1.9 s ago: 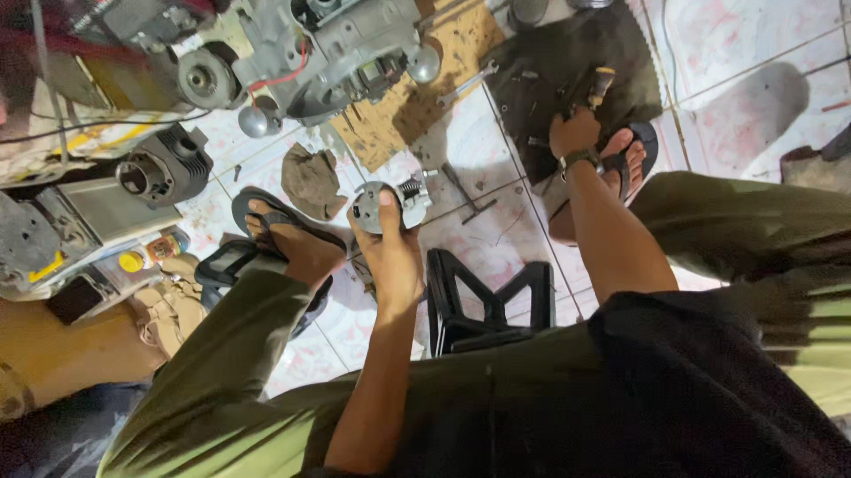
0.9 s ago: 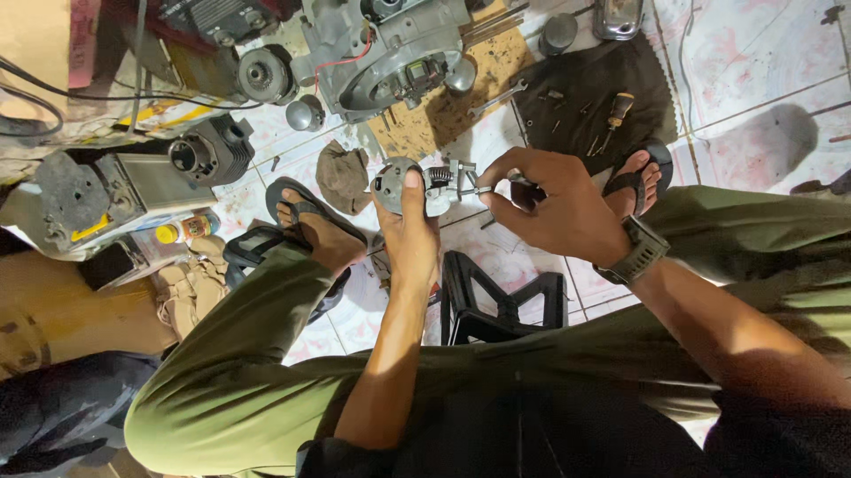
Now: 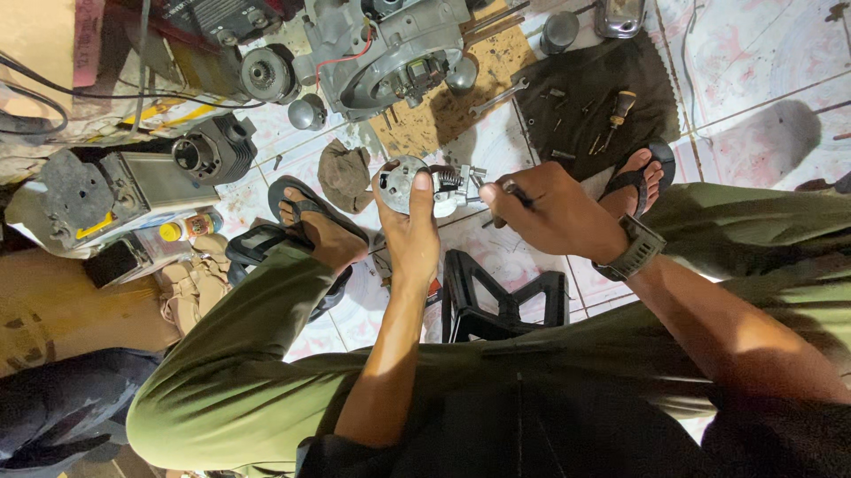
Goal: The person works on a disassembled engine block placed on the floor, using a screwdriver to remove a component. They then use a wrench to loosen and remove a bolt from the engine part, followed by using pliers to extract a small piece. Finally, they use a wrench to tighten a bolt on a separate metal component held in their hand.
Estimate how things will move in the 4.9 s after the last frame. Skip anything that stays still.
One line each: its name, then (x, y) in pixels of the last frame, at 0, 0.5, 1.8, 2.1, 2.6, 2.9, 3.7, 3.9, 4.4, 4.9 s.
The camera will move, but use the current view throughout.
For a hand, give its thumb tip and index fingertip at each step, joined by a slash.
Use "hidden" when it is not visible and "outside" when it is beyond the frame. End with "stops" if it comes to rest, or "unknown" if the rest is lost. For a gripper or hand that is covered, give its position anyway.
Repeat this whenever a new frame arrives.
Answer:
small metal cylinder head with valve spring: (419, 186) (413, 182) (396, 186) (400, 186) (400, 188) (426, 195) (410, 190) (402, 190) (403, 184) (394, 191)
small steel combination wrench: (509, 193) (493, 175) (500, 189) (499, 189) (498, 186) (521, 156) (505, 199) (513, 180) (494, 196) (483, 196)
left hand: (420, 194)/(399, 182) (408, 177)/(392, 168) (406, 180)/(376, 180) (406, 180)/(380, 182) (415, 187)/(378, 187) (434, 195)/(409, 176) (406, 183)/(393, 177) (419, 185)/(377, 183) (389, 186)/(376, 178) (403, 188)/(371, 190)
right hand: (489, 188)/(494, 222) (505, 182)/(493, 195) (495, 198)/(474, 166) (497, 196)/(479, 163) (500, 199)/(481, 168) (508, 175)/(516, 125) (506, 181)/(502, 206) (518, 182)/(508, 166) (499, 222)/(487, 184) (493, 209)/(466, 181)

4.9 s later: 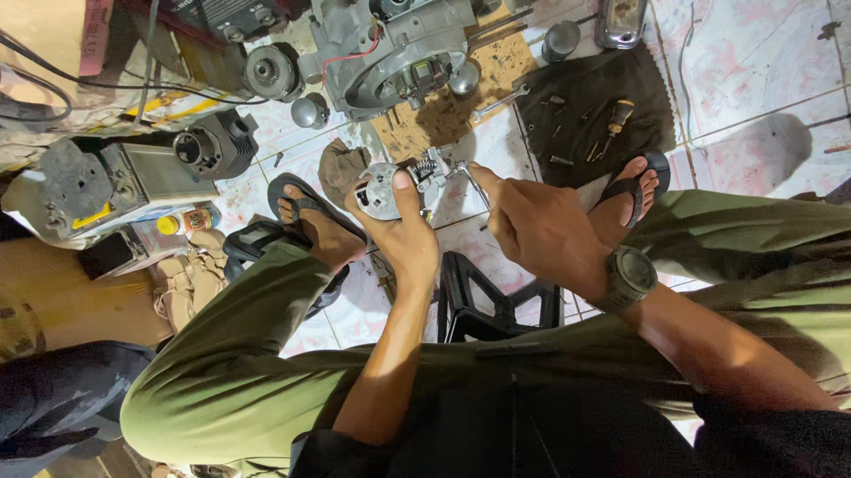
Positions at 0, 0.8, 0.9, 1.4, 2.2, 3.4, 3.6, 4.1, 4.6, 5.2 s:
small metal cylinder head with valve spring: (398, 187) (400, 189) (403, 192) (398, 185) (405, 193) (402, 191) (411, 190) (432, 193) (422, 191) (412, 198)
small steel combination wrench: (485, 194) (497, 199) (515, 192) (500, 196) (507, 199) (492, 205) (509, 201) (520, 192) (519, 188) (529, 188)
left hand: (406, 185)/(374, 186) (422, 182)/(379, 175) (419, 188)/(376, 176) (410, 180)/(370, 179) (429, 185)/(382, 172) (417, 188)/(378, 191) (425, 187)/(391, 176) (446, 192)/(421, 172) (419, 189)/(405, 178) (431, 192)/(384, 180)
right hand: (495, 207)/(469, 179) (503, 202)/(487, 176) (503, 197)/(500, 188) (502, 202)/(491, 185) (501, 208)/(501, 188) (507, 217)/(488, 193) (506, 211)/(505, 206) (503, 209)/(517, 197) (502, 203)/(511, 201) (527, 193)/(519, 193)

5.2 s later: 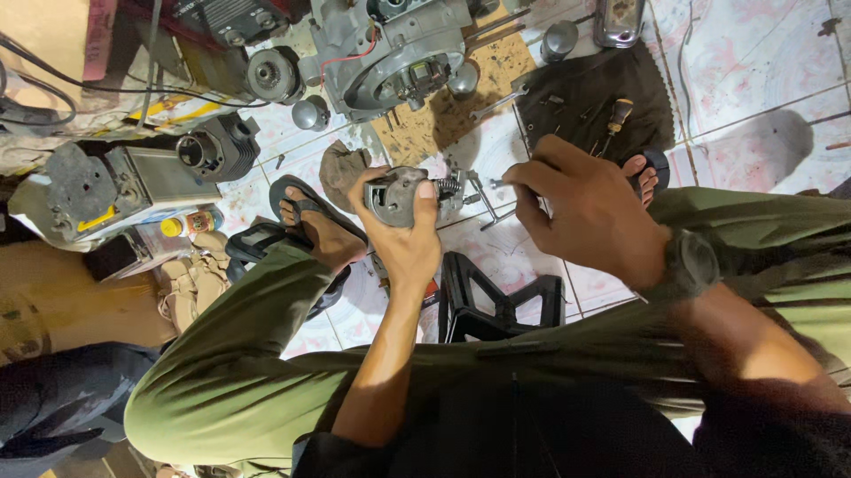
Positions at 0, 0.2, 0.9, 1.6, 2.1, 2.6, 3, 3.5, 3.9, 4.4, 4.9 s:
small metal cylinder head with valve spring: (408, 197) (407, 192) (428, 196) (425, 196) (389, 202) (387, 193) (405, 200) (389, 198) (417, 207) (387, 192) (391, 193)
small steel combination wrench: (524, 185) (510, 184) (517, 187) (515, 190) (495, 200) (498, 213) (508, 191) (494, 200) (525, 165) (493, 193) (490, 200)
left hand: (427, 191)/(380, 179) (426, 189)/(382, 179) (441, 194)/(410, 174) (438, 195)/(415, 174) (423, 186)/(365, 179) (395, 189)/(367, 179) (426, 200)/(388, 180) (402, 195)/(362, 188) (446, 203)/(394, 184) (398, 186)/(364, 188) (395, 192)/(364, 191)
right hand: (522, 189)/(514, 190) (522, 186)/(510, 182) (516, 181)/(513, 182) (487, 245)/(509, 199) (499, 209)/(494, 205) (487, 225)/(483, 208) (506, 198)/(505, 195) (492, 206)/(488, 213) (528, 175)/(524, 165) (497, 200)/(485, 180) (486, 212)/(478, 191)

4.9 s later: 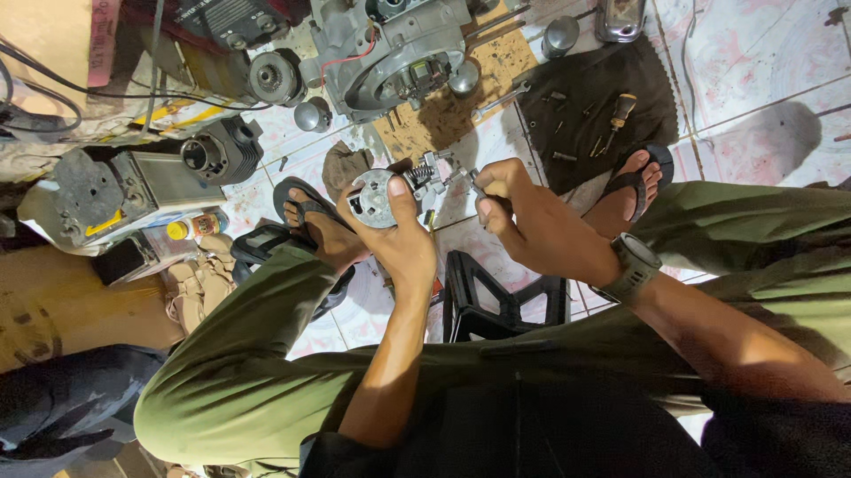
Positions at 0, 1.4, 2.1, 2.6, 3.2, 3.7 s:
small metal cylinder head with valve spring: (394, 193) (414, 201) (423, 199) (421, 197) (410, 199) (396, 200)
small steel combination wrench: (492, 198) (521, 184) (518, 173) (519, 171) (503, 190) (504, 193)
left hand: (397, 191)/(367, 191) (441, 198)/(394, 174) (442, 198)/(394, 176) (441, 194)/(396, 178) (423, 200)/(395, 186) (420, 192)/(363, 190)
right hand: (489, 210)/(480, 189) (517, 200)/(516, 185) (511, 181)/(512, 174) (510, 177)/(518, 160) (497, 182)/(489, 194) (495, 199)/(487, 184)

